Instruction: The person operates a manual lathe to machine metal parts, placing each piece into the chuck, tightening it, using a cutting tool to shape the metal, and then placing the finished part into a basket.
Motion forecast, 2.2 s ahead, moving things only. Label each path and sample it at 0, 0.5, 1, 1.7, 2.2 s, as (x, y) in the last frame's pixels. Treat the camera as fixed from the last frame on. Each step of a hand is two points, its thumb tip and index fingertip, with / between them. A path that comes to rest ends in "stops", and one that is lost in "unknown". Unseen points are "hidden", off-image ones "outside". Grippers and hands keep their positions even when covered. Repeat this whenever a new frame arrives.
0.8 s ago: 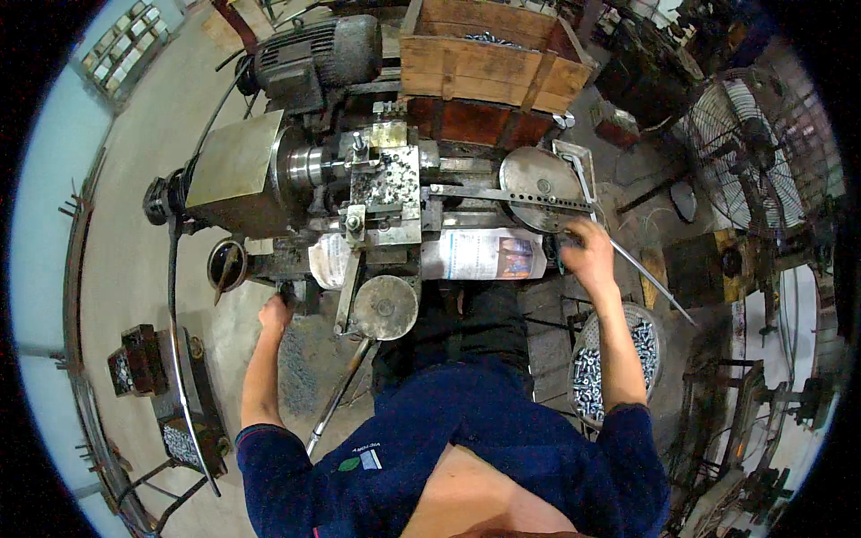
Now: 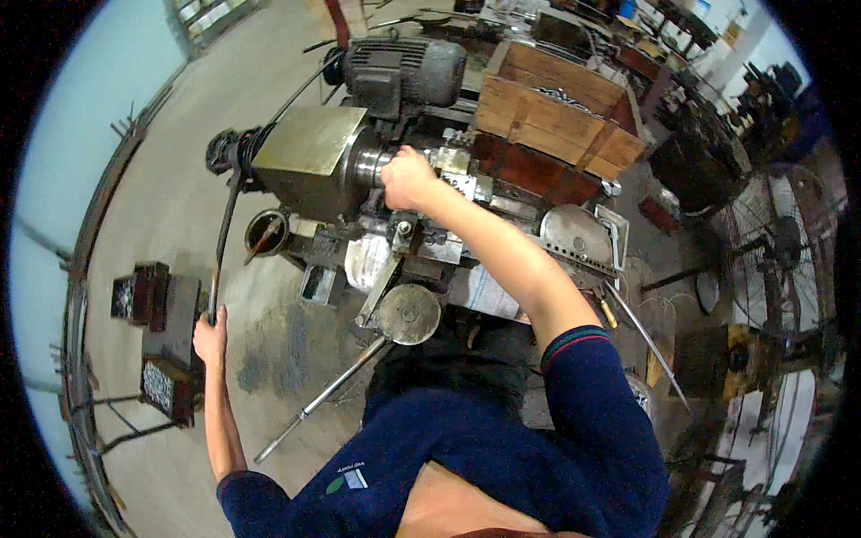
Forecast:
long dark metal lever: (222, 245) (235, 231) (221, 216) (211, 225) (215, 216)
small silver metal part: (389, 167) (436, 164) hidden hidden hidden
small silver metal part: hidden hidden hidden (566, 411) (600, 375)
left hand: (222, 310)/(210, 320) (240, 301)/(238, 307) (228, 287)/(228, 297) (224, 282)/(224, 294) (223, 281)/(217, 263)
right hand: (396, 196)/(396, 188) (441, 173)/(448, 162) (603, 217)/(613, 191) (578, 406)/(586, 407) (595, 386)/(596, 376)

